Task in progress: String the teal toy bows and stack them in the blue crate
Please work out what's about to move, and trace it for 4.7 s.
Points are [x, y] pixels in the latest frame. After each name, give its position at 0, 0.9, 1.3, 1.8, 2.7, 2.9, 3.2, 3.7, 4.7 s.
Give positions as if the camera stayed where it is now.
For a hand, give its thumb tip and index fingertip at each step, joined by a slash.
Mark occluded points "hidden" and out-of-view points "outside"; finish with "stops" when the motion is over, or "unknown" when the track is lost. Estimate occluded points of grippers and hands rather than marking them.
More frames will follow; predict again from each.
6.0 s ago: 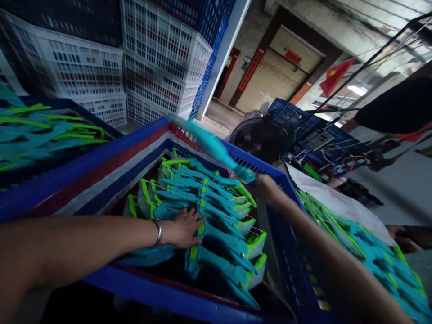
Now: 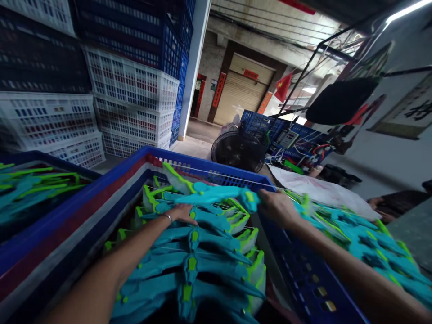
teal and green toy bow: [247, 198] [204, 197] [202, 200] [201, 201] [201, 197] [203, 196] [202, 200] [196, 206] [195, 206]
right hand: [264, 204]/[263, 202] [214, 202]/[212, 200] [213, 204]/[211, 203] [212, 205]/[211, 204] [209, 204]/[211, 201] [211, 203]/[213, 201] [211, 206]/[211, 203] [207, 209]/[207, 208] [201, 213]/[204, 208]

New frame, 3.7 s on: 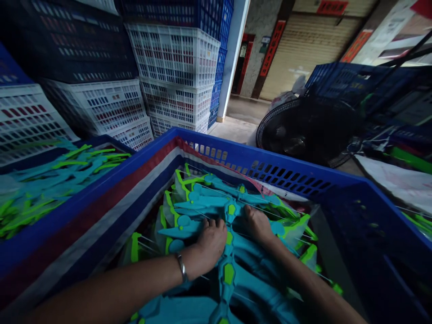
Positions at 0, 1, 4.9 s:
teal and green toy bow: [223, 319] [223, 319] outside
left hand: [218, 234]/[223, 226] [216, 229]/[221, 223] [222, 240]/[228, 200]
right hand: [246, 215]/[246, 213] [238, 219]/[242, 212] [214, 322]/outside

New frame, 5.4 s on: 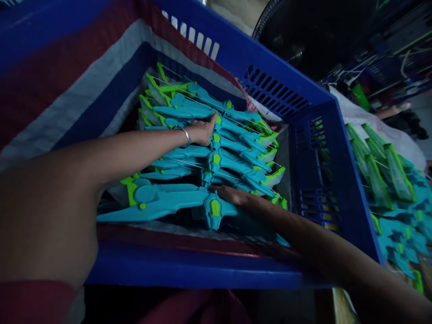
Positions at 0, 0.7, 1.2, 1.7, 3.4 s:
teal and green toy bow: [215, 208] [209, 195] [206, 204] [202, 205] [205, 202]
right hand: [213, 190]/[209, 196] [213, 206]/[216, 197] [207, 203]/[208, 193] [202, 194]/[211, 208] unknown

